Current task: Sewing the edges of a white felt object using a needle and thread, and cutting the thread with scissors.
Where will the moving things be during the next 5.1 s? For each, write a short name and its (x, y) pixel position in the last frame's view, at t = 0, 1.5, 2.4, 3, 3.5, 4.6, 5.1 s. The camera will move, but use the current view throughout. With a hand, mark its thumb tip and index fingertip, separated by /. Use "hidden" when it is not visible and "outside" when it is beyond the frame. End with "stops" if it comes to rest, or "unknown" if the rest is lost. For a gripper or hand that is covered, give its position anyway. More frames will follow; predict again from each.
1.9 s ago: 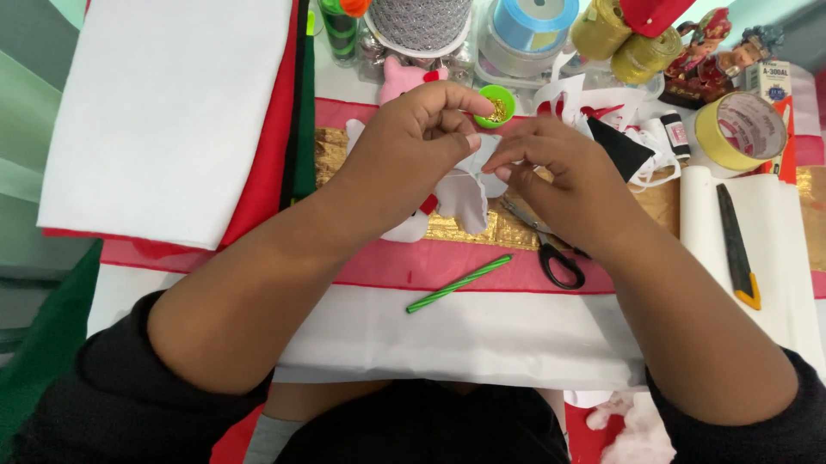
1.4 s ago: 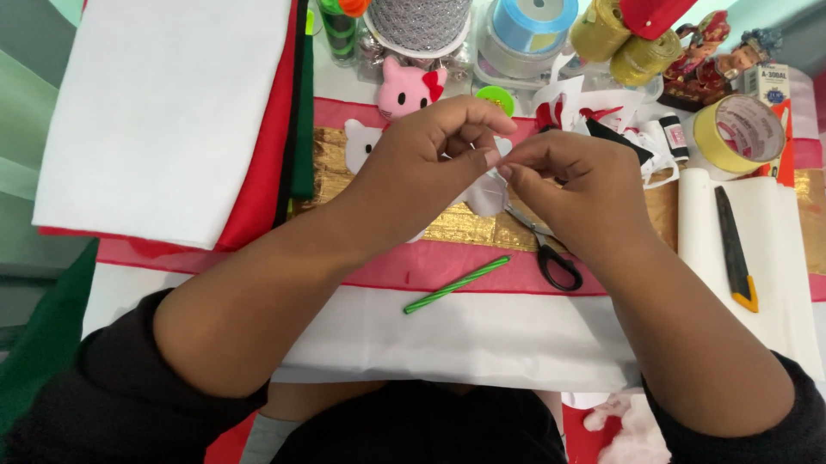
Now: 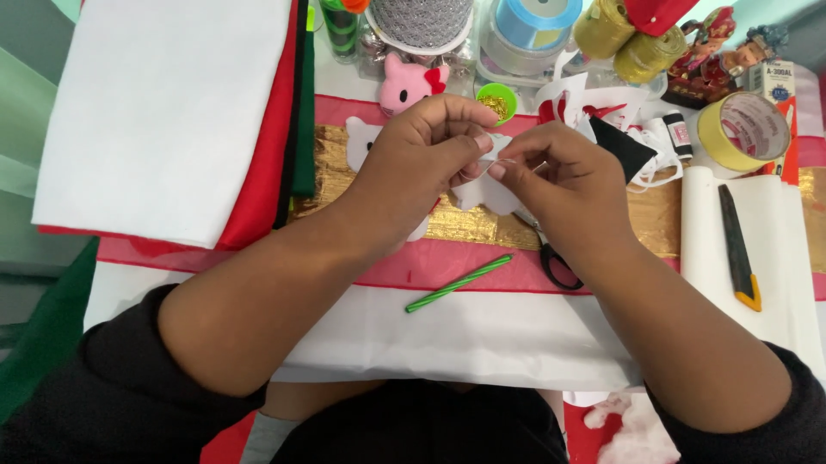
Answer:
white felt cat-head piece: (488, 192) (515, 194) (522, 223) (536, 231) (524, 214) (501, 185) (481, 186)
sewing needle with white thread: (498, 161) (506, 149) (504, 166) hidden hidden (529, 151) (535, 134)
left hand: (487, 138)/(497, 125) (482, 134)/(500, 119) (499, 143)/(509, 147) (503, 151)/(508, 152) (518, 162)/(537, 150) (504, 176)/(519, 133) (463, 181)/(496, 135)
right hand: (494, 166)/(504, 160) (535, 147)/(552, 145) (511, 172)/(504, 155) (501, 166)/(508, 173) (532, 147)/(529, 147) (560, 137)/(575, 103) (524, 154)/(514, 137)

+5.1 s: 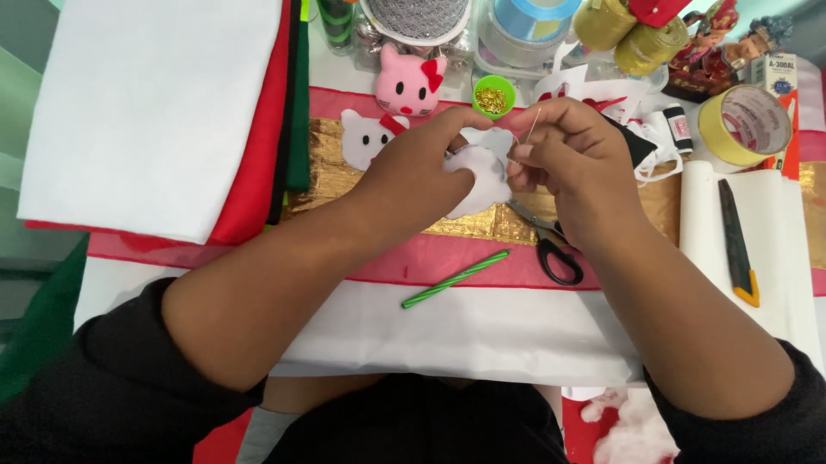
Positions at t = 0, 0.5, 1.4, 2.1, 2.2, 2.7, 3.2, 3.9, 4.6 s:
white felt cat-head piece: (478, 180) (475, 183) (467, 199) (467, 182) (467, 181) (465, 161) (474, 161) (479, 161) (490, 165)
sewing needle with white thread: (533, 126) (516, 138) (503, 143) (525, 136) (517, 146) hidden hidden hidden (564, 116)
left hand: (460, 175)/(493, 128) (482, 167)/(507, 148) (482, 156)/(497, 129) (457, 135)/(478, 105) (455, 131)/(474, 102) (461, 114)/(469, 84) (466, 116)/(463, 114) (468, 119)/(492, 115) (490, 148)/(495, 137)
right hand: (521, 147)/(511, 130) (507, 163)/(499, 143) (491, 170)/(484, 148) (539, 120)/(537, 134) (527, 129)/(526, 141) (496, 158)/(496, 166) (512, 155)/(512, 160) (520, 155)/(516, 159) (596, 105)/(589, 110)

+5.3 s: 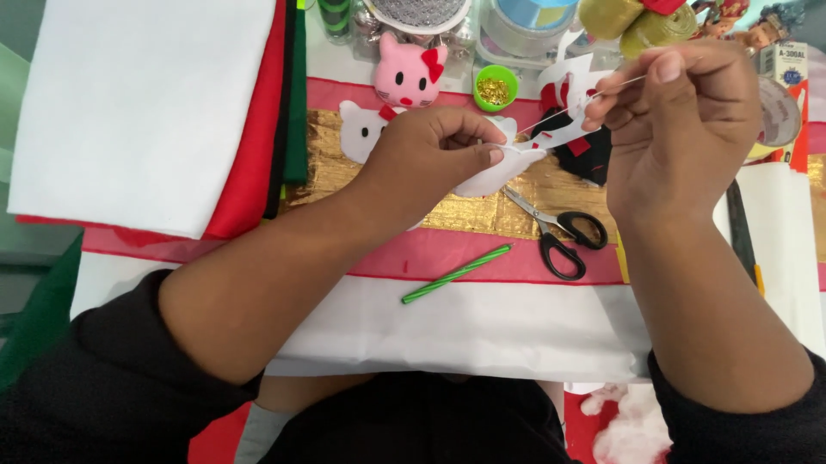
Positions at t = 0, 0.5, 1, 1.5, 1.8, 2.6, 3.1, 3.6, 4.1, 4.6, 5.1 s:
white felt cat-head piece: (496, 171) (518, 203) (519, 205) (501, 201) (497, 202) (502, 189) (502, 193) (521, 140) (484, 154) (471, 118) (455, 76)
sewing needle with white thread: (630, 82) (621, 91) (603, 93) (645, 66) (672, 52) (700, 39) (690, 41) (609, 155) hidden hidden hidden
left hand: (498, 153)/(502, 150) (508, 199)/(519, 202) (517, 191)/(516, 202) (505, 178)/(499, 188) (500, 175)/(494, 186) (492, 174)/(513, 156) (488, 178)/(521, 141) (487, 118)/(499, 116) (458, 119)/(472, 99) (514, 161)/(517, 197) (468, 110)/(471, 127)
right hand: (666, 56)/(657, 66) (658, 75)/(644, 83) (638, 80)/(634, 86) (682, 47)/(674, 59) (714, 29)/(697, 51) (753, 16)/(725, 26) (737, 21)/(718, 33) (643, 144)/(611, 142) (484, 215)/(470, 218) (505, 211)/(493, 204) (526, 147)/(506, 135)

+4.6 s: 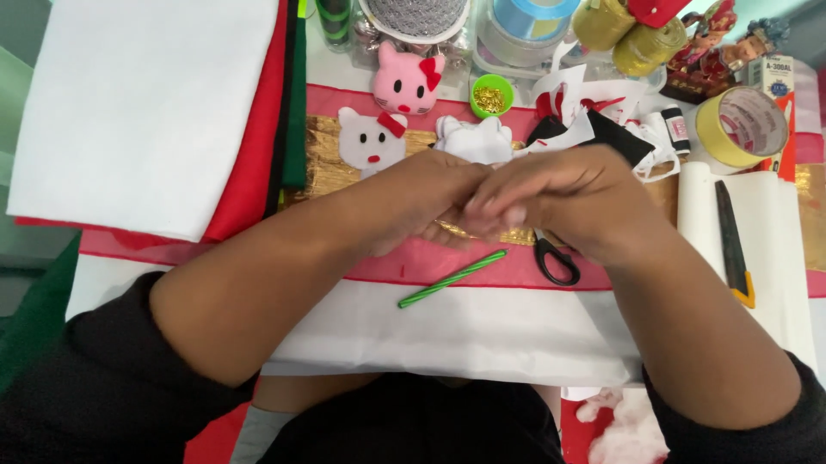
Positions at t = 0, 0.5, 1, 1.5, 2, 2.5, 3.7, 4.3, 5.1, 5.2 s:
white felt cat-head piece: (467, 127) (452, 87) (490, 173) (498, 177) (491, 173) (489, 175) (479, 198) (500, 184) (480, 200) (479, 200)
sewing needle with white thread: hidden hidden (528, 111) (530, 114) hidden hidden hidden hidden (542, 125) (545, 118)
left hand: (509, 169)/(512, 205) (465, 119)/(468, 136) (479, 140)/(485, 152) (492, 150)/(499, 161) (487, 143)/(500, 152) (491, 145)/(496, 152) (486, 158)/(487, 165) (495, 148)/(491, 158) (481, 149)/(500, 152) (483, 149)/(499, 149)
right hand: (501, 218)/(489, 211) (522, 156)/(502, 144) (550, 123)/(526, 115) (521, 137)/(511, 120) (529, 157)/(506, 145) (521, 156)/(502, 156) (493, 165)/(494, 163) (506, 155)/(525, 125) (544, 127)/(576, 105) (551, 122)/(583, 98)

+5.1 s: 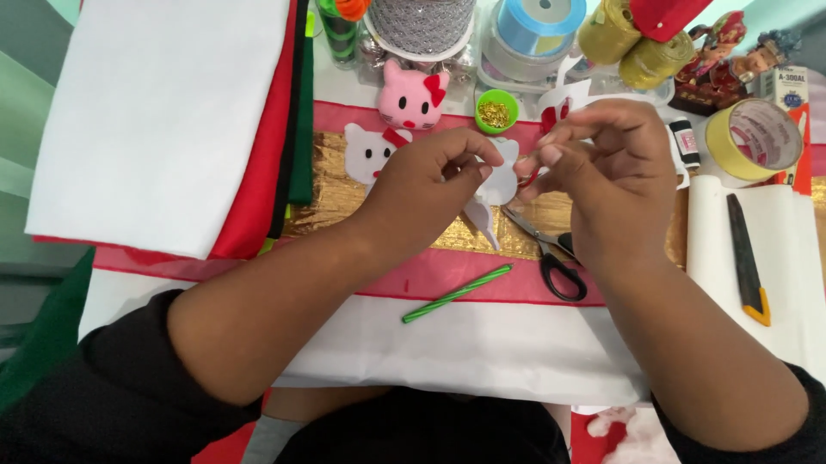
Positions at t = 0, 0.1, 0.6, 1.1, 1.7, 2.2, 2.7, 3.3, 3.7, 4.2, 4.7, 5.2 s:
white felt cat-head piece: (481, 218) (480, 218) (494, 209) (495, 215) (497, 212) (508, 206) (494, 221) (494, 232) (492, 227) (494, 208) (495, 205) (495, 226)
sewing needle with white thread: (542, 144) (545, 137) (561, 126) (569, 121) (623, 102) (655, 81) (659, 80) (659, 78) (650, 81) (656, 83) (569, 116) (609, 119)
left hand: (482, 167)/(501, 170) (484, 167)/(500, 167) (473, 179)/(505, 189) (506, 191)/(508, 193) (482, 186)/(493, 193) (498, 192)/(504, 183) (496, 184)/(506, 188) (495, 195)/(505, 198) (484, 185)/(496, 187) (484, 199)/(523, 167) (480, 192)/(516, 185) (489, 201)/(500, 200)
right hand: (544, 147)/(576, 126) (552, 142)/(583, 118) (558, 133)/(580, 122) (568, 133)/(591, 127) (613, 107)/(644, 95) (642, 88)/(674, 69) (643, 87)/(676, 67) (646, 81)/(676, 65) (638, 88)/(670, 73) (641, 91)/(676, 77) (568, 128)/(585, 115) (611, 101)/(632, 90)

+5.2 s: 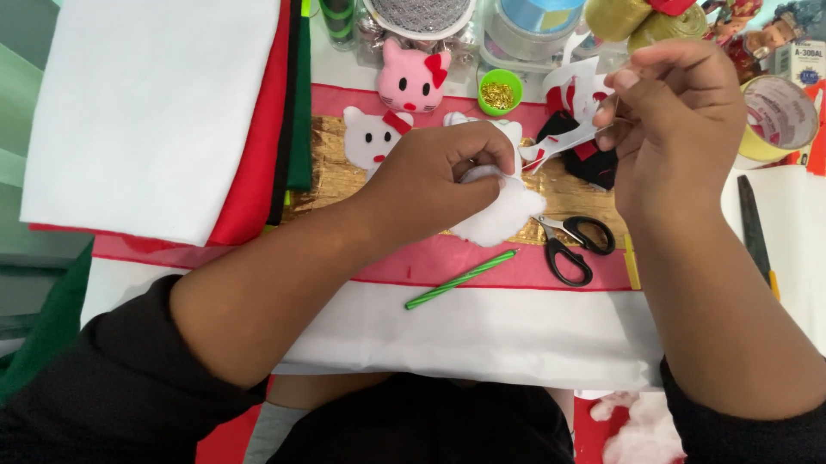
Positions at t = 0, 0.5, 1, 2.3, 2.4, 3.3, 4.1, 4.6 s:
white felt cat-head piece: (498, 209) (498, 216) (495, 222) (496, 233) (496, 233) (497, 237) (495, 210) (487, 195)
sewing needle with white thread: (617, 95) (623, 92) (655, 71) (658, 71) (658, 72) (663, 70) (665, 77) hidden
left hand: (493, 183)/(504, 181) (497, 186)/(498, 182) (490, 194)/(497, 194) (499, 209)/(510, 196) (498, 211)/(511, 196) (498, 211)/(507, 207) (496, 196)/(524, 168) (490, 181)/(531, 121)
right hand: (620, 77)/(642, 64) (626, 73)/(648, 61) (663, 61)/(690, 47) (666, 56)/(699, 43) (667, 56)/(703, 43) (674, 55)/(710, 40) (678, 57)/(722, 32) (591, 142)/(576, 120)

